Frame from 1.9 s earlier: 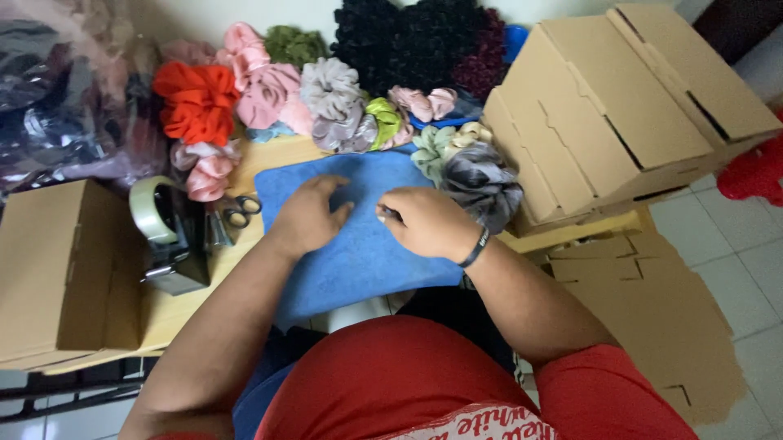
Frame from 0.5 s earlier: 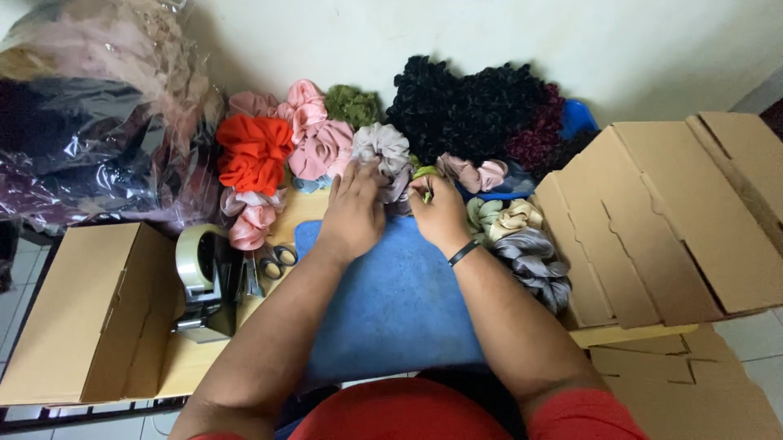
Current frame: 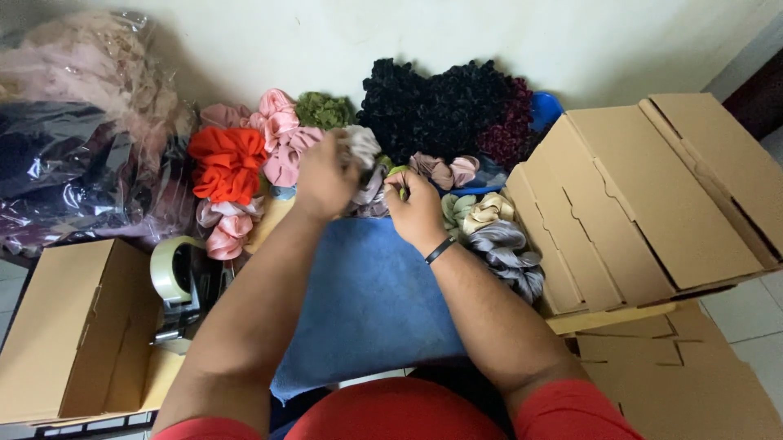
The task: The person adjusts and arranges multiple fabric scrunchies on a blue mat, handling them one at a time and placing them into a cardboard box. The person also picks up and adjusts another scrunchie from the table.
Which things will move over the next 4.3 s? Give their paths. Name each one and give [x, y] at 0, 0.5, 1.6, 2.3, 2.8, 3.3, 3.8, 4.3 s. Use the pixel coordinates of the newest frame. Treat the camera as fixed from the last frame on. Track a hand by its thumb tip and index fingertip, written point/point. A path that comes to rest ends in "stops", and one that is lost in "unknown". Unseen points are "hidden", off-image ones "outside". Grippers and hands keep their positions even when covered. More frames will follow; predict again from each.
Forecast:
light grey scrunchie: [358, 147] [361, 226] [338, 220] [341, 225] [337, 224] [338, 224] [336, 219] [338, 217]
small black thread snips: [403, 191] hidden [358, 228] [355, 234] [361, 224] stops
left hand: [357, 163]/[349, 137] [358, 240]/[349, 191] [343, 245]/[348, 207] [343, 241]/[346, 200] [331, 223]/[341, 218] [345, 234]/[348, 220] [341, 229]/[341, 203] [345, 231]/[343, 214]
right hand: [389, 186]/[386, 182] [366, 202]/[357, 188] [346, 227]/[337, 218] [341, 230]/[325, 224] [348, 217]/[334, 210] [349, 220]/[338, 211] [341, 224]/[333, 214] [344, 227]/[336, 220]

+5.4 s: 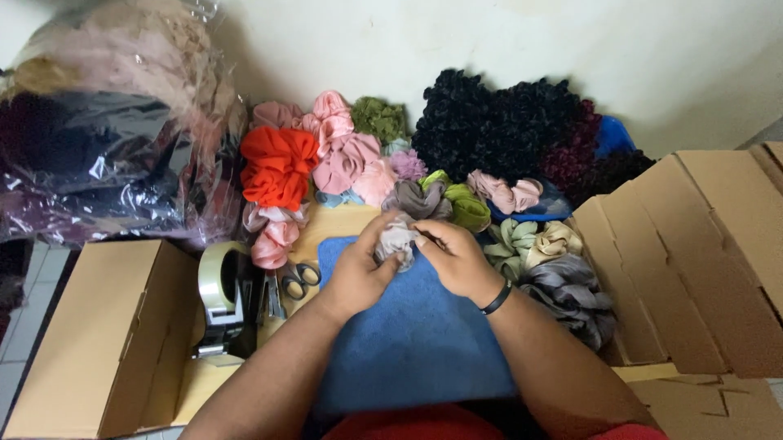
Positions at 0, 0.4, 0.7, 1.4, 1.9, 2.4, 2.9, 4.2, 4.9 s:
small black thread snips: [431, 238] [435, 248] [439, 241] [432, 248] [431, 251] [430, 254] [432, 252] [431, 252] hidden
left hand: [403, 255]/[397, 211] [401, 254]/[398, 250] [399, 258]/[394, 229] [396, 256]/[401, 223] [399, 254]/[388, 255] [396, 259]/[385, 240] [391, 249]/[390, 235] [395, 255]/[398, 224] [402, 254]/[402, 244]
right hand: [415, 234]/[408, 223] [415, 242]/[405, 236] [419, 237]/[407, 232] [412, 242]/[402, 235] [416, 239]/[406, 227] [411, 253]/[398, 249] [413, 250]/[404, 251] [412, 241]/[397, 238] [414, 245]/[403, 242]

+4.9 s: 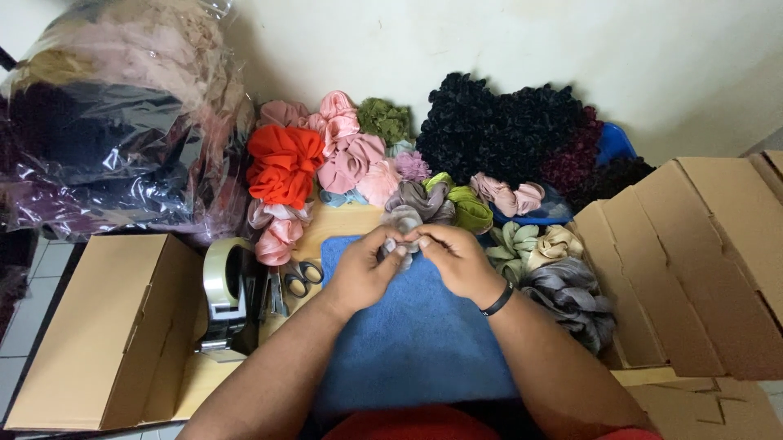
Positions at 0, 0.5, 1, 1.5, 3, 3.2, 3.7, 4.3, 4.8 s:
left hand: [407, 252]/[406, 241] [394, 250]/[396, 225] [389, 256]/[395, 203] [394, 255]/[407, 209] [397, 245]/[404, 229] [394, 248]/[394, 233] [394, 247]/[394, 242] [412, 256]/[410, 246] [399, 247]/[406, 235]
right hand: [419, 243]/[408, 239] [418, 242]/[406, 239] [424, 236]/[412, 229] [425, 235]/[414, 227] [433, 230]/[418, 224] [426, 230]/[412, 226] [434, 225]/[420, 219] [425, 237]/[412, 239] [422, 237]/[411, 244]

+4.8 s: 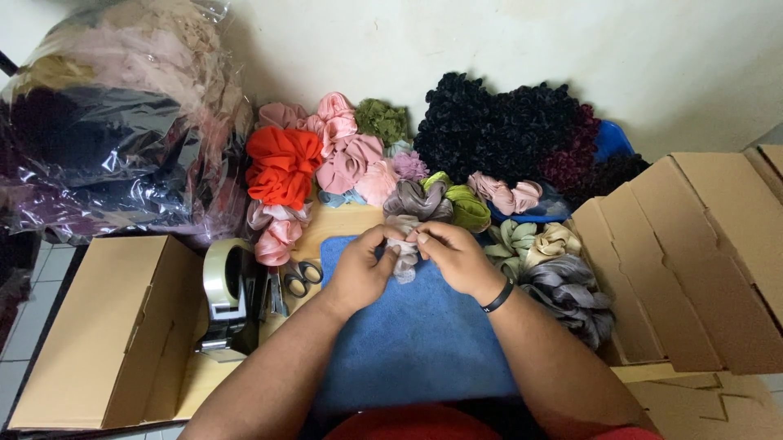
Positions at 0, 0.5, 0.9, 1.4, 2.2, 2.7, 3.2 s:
light grey scrunchie: [404, 247] [403, 246] [406, 246] [403, 246] [402, 247] [402, 248] [420, 268]
left hand: [397, 246]/[404, 234] [398, 248]/[402, 223] [396, 251]/[402, 240] [396, 250]/[403, 235] [390, 252]/[403, 239] [395, 259]/[400, 226] [419, 269]/[418, 242]
right hand: [420, 236]/[409, 243] [419, 236]/[408, 240] [431, 226]/[416, 222] [427, 231]/[414, 236] [422, 234]/[412, 233] [423, 234]/[413, 232] [437, 226]/[423, 230]

